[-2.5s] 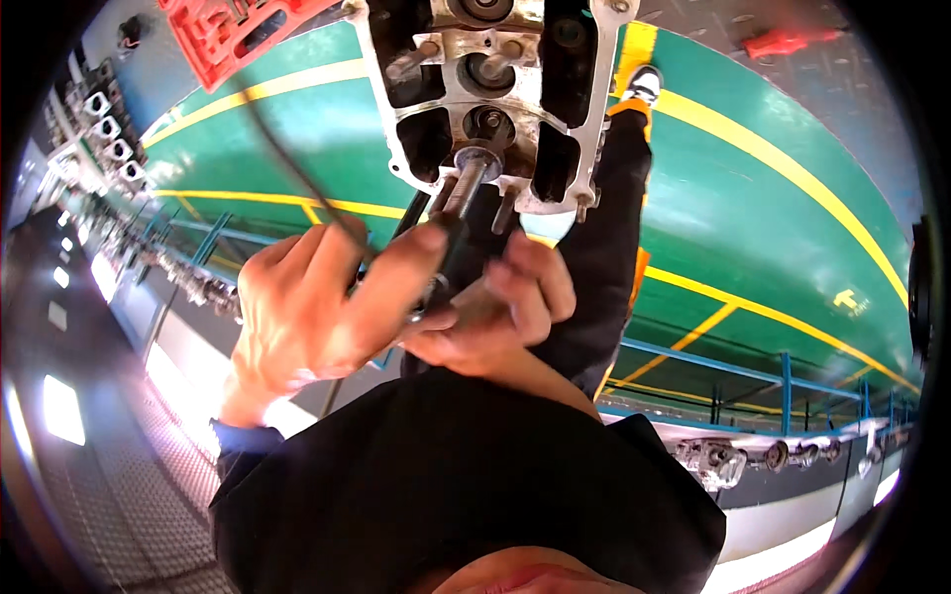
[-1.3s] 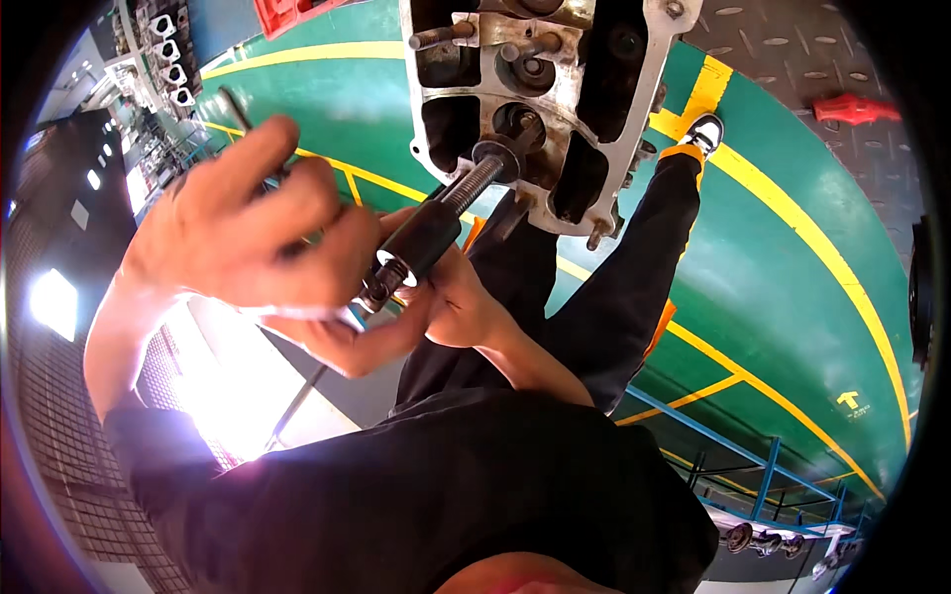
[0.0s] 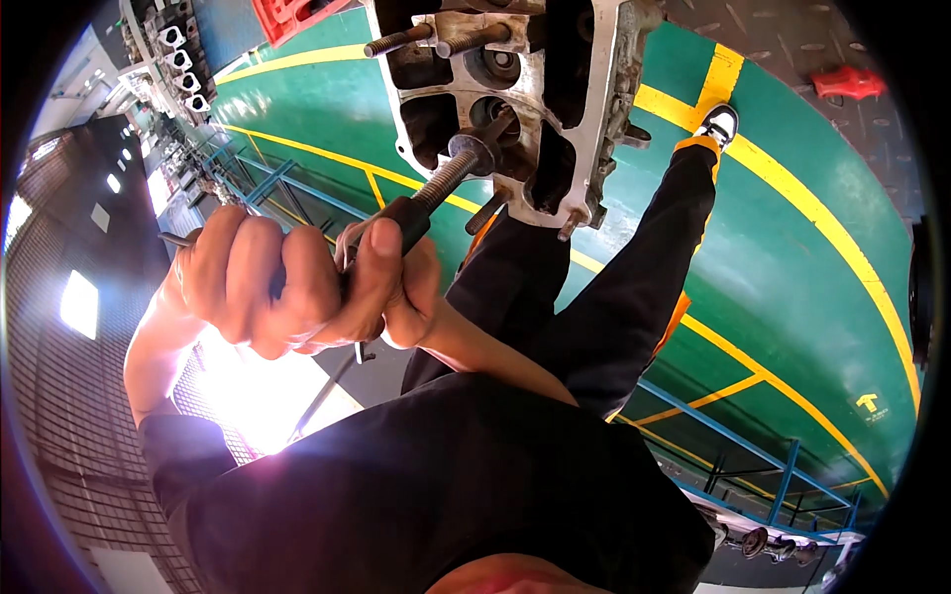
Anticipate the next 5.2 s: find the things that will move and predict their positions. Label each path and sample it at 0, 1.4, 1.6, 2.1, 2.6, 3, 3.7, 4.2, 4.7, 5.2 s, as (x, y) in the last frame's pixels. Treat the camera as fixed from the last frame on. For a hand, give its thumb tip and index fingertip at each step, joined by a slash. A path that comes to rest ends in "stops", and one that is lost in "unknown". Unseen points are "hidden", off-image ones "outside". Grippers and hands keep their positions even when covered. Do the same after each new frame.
black valve spring compressor with bent crank handle: (404, 220) (395, 202) (392, 194) (384, 201) (384, 202) (385, 203) (374, 229) (364, 243) (354, 241) (348, 253)
left hand: (347, 223)/(385, 217) (441, 307)/(337, 235) (422, 308)/(329, 246) (408, 290)/(316, 266) (303, 227)/(334, 220) (246, 166)/(356, 304) (299, 283)/(332, 278) (357, 399)/(305, 256) (361, 349)/(272, 279) (381, 399)/(278, 303)
right hand: (365, 270)/(337, 246) (368, 262)/(343, 211) (364, 255)/(342, 205) (371, 264)/(340, 215) (371, 258)/(333, 207) (375, 258)/(338, 211) (360, 277)/(322, 238) (349, 287)/(318, 238) (340, 283)/(316, 243) (335, 293)/(314, 253)

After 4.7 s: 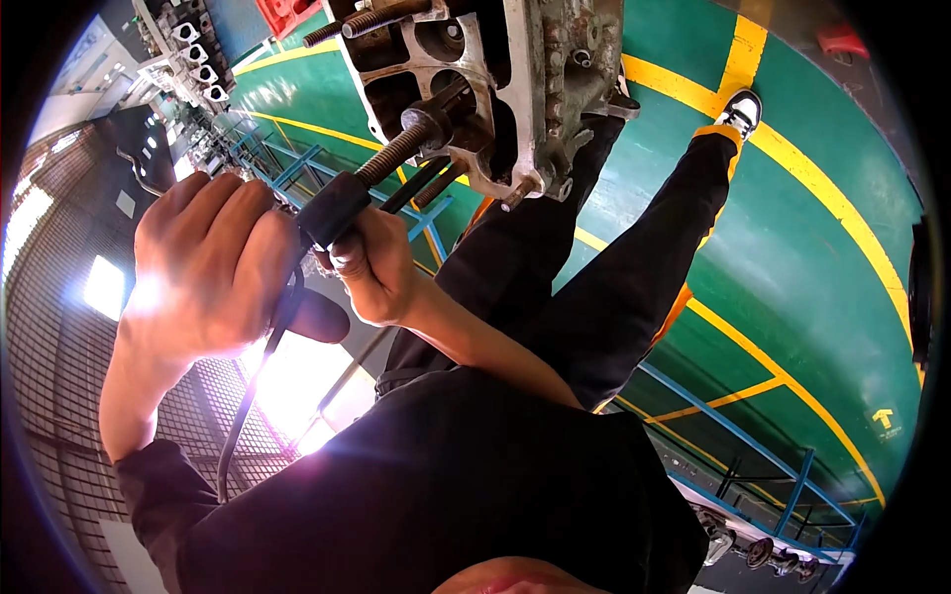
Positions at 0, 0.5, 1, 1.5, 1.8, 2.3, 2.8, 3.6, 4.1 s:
black valve spring compressor with bent crank handle: (336, 208) (329, 219) (324, 223) (322, 214) (317, 213) (329, 217) (334, 222) (380, 190) (414, 179)
left hand: (335, 311)/(251, 240) (345, 359)/(257, 263) (258, 320)/(281, 266) (186, 229)/(301, 279) (211, 217)/(265, 307) (227, 234)/(295, 306) (294, 249)/(255, 215) (339, 244)/(310, 194) (326, 250)/(364, 232)
right hand: (323, 248)/(307, 213) (320, 259)/(305, 222) (320, 264)/(301, 215) (318, 259)/(300, 224) (315, 257)/(297, 223) (318, 258)/(301, 232) (322, 260)/(306, 234) (365, 239)/(349, 198) (391, 233)/(376, 219)

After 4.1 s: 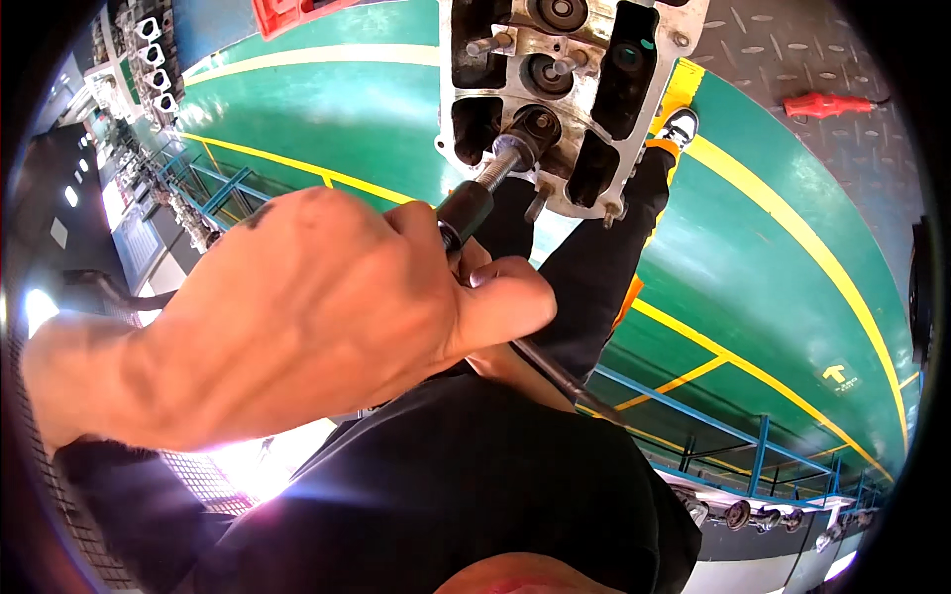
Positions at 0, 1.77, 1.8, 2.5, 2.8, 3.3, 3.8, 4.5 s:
black valve spring compressor with bent crank handle: (465, 211) (421, 212) (420, 208) (411, 210) (440, 196) (451, 251) (458, 220) (458, 202)
left hand: (399, 282)/(454, 264) (418, 235)/(394, 198) (414, 229)/(394, 199) (421, 255)/(362, 150) (425, 257)/(412, 103) (427, 258)/(515, 210) (427, 227)/(537, 256) (442, 257)/(420, 156)
right hand: (425, 261)/(394, 247) (399, 258)/(372, 255) (396, 258)/(370, 255) (394, 255)/(367, 233) (423, 243)/(380, 209) (437, 253)/(391, 218) (463, 241)/(407, 250) (467, 239)/(412, 261)

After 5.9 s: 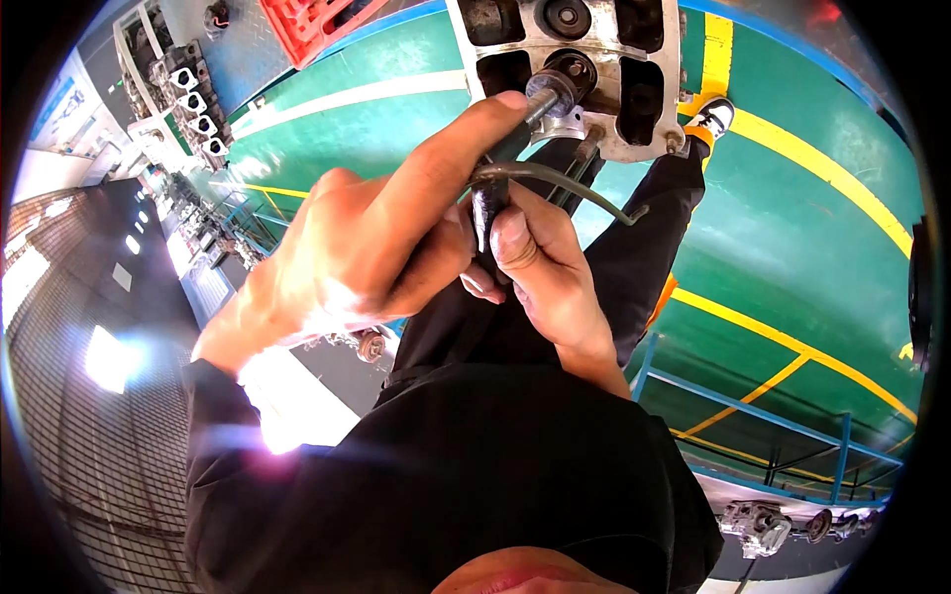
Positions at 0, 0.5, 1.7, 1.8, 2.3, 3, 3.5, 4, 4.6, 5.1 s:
black valve spring compressor with bent crank handle: (492, 181) (491, 240) (489, 146) (485, 147) (487, 218) (496, 192) (491, 183) (503, 195) (497, 138) (500, 164)
left hand: (415, 191)/(486, 104) (489, 165)/(509, 118) (367, 253)/(362, 259) (348, 270)/(343, 277) (296, 233)/(372, 193) (377, 232)/(444, 170) (437, 190)/(467, 144) (566, 224)/(494, 129) (370, 27)/(441, 119) (429, 214)/(516, 146)
right hand: (512, 207)/(433, 192) (517, 201)/(452, 227) (507, 196)/(469, 242) (505, 195)/(468, 241) (499, 189)/(474, 239) (509, 183)/(478, 239) (509, 187)/(461, 233) (510, 197)/(488, 248) (502, 184)/(479, 239) (508, 194)/(479, 244)

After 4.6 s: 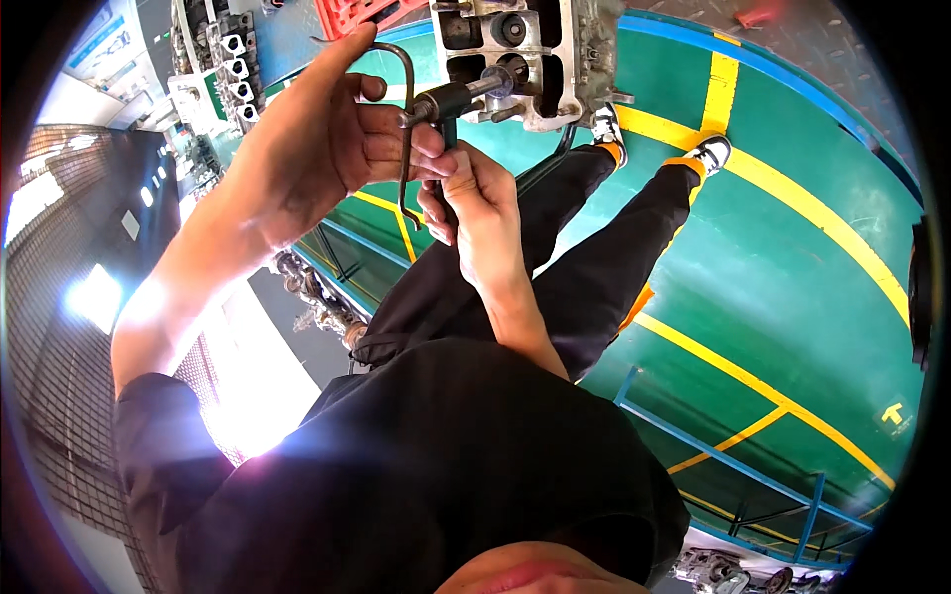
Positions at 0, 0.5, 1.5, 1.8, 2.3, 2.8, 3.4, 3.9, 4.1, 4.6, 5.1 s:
black valve spring compressor with bent crank handle: (447, 108) (449, 128) (450, 112) (447, 113) (446, 120) (478, 106) (471, 190) (469, 158) (469, 161) (474, 146) (533, 140)
left hand: (371, 28)/(410, 92) (395, 157)/(450, 107) (422, 102)/(426, 65) (445, 133)/(403, 72) (444, 139)/(367, 124) (507, 127)/(424, 159) (487, 52)/(442, 38) (477, 90)/(483, 23) (535, 93)/(549, 29) (462, 101)/(447, 47) (461, 245)/(441, 205)
right hand: (450, 143)/(432, 187) (453, 151)/(431, 191) (453, 153)/(429, 195) (454, 147)/(412, 175) (454, 157)/(410, 162) (476, 163)/(453, 171) (490, 146)/(472, 162) (505, 171)/(487, 198) (494, 189)/(483, 209) (511, 184)/(486, 211) (500, 194)/(489, 216)

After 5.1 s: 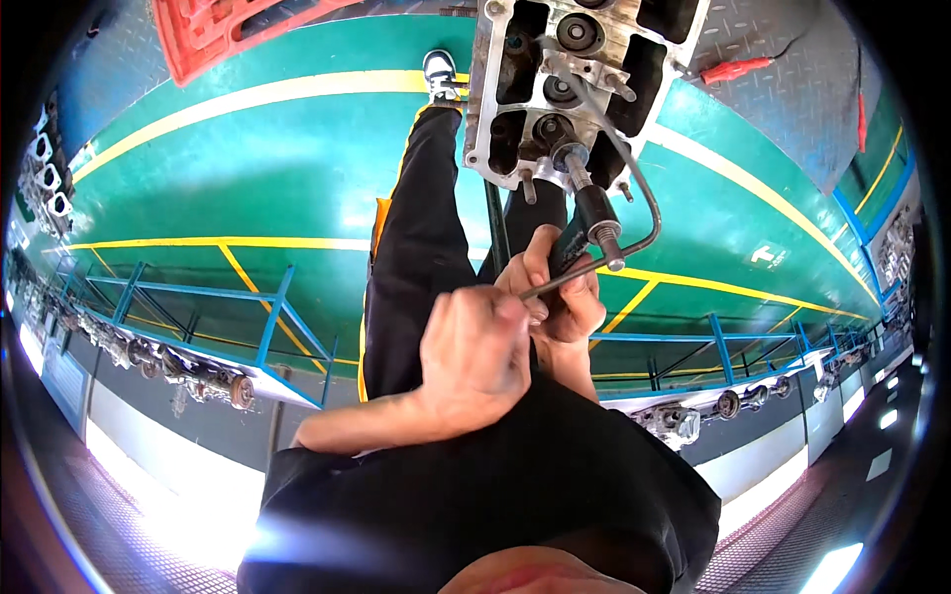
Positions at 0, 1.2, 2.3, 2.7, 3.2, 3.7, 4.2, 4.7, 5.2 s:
black valve spring compressor with bent crank handle: (591, 212) (534, 189) (580, 216) (586, 213) (567, 207) (549, 191) (504, 171) (496, 161) (508, 245)
left hand: (523, 316)/(524, 296) (496, 306)/(496, 324) (656, 20)/(674, 26) (493, 38)/(517, 30) (534, 96)/outside (384, 108)/(410, 60) (403, 286)/(434, 262) (484, 342)/(485, 340) (697, 231)/(693, 227)
right hand: (589, 275)/(535, 279) (547, 246)/(463, 239) (573, 256)/(491, 245) (579, 250)/(501, 270) (454, 272)/(480, 279) (481, 262)/(480, 254) (456, 253)/(464, 257) (432, 268)/(450, 261) (449, 255)/(458, 259)

